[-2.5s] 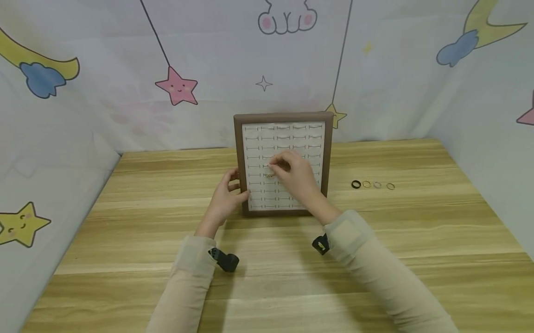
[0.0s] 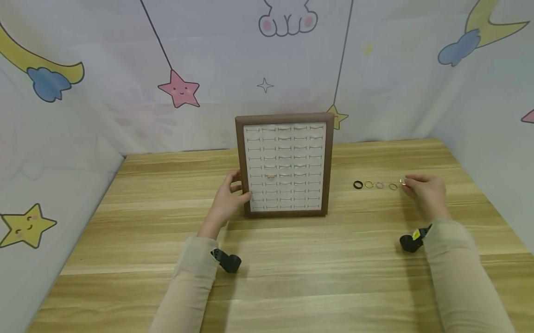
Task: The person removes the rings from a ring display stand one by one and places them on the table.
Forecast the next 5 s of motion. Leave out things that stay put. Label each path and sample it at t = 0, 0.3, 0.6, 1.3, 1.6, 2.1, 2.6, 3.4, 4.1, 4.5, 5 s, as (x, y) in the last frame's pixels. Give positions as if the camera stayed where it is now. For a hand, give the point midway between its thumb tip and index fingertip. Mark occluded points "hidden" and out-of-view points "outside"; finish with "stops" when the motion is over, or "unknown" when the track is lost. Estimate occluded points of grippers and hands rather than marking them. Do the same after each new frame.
thin gold ring: (271, 178) (271, 178) (271, 178) (271, 178) (271, 178) (271, 178) (271, 178) (271, 178) (269, 176) (269, 176) (278, 167)

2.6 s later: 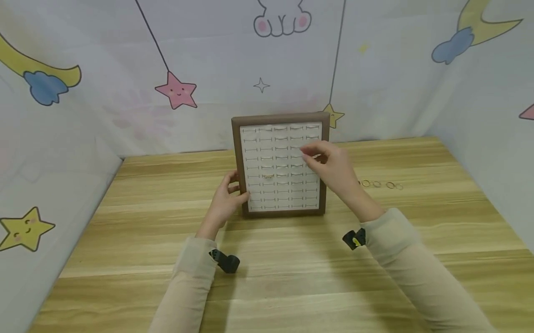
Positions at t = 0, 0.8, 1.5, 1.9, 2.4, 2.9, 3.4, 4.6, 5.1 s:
thin gold ring: (269, 177) (269, 177) (267, 176) (267, 176) (275, 167) (308, 143) (350, 133) (407, 176) (410, 185)
right hand: (298, 153) (267, 177) (261, 177) (264, 179) (272, 168) (304, 144) (345, 134) (399, 173) (404, 183)

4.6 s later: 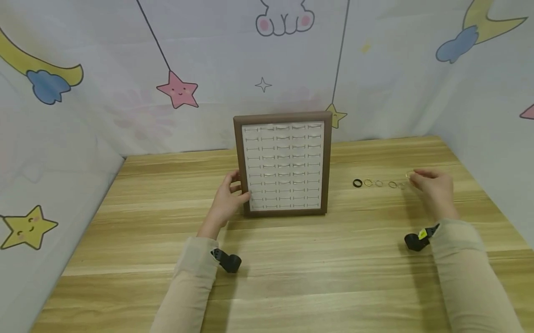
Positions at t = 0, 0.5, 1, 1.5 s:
thin gold ring: (410, 176) (412, 185) stops
right hand: (402, 173) (406, 183) stops

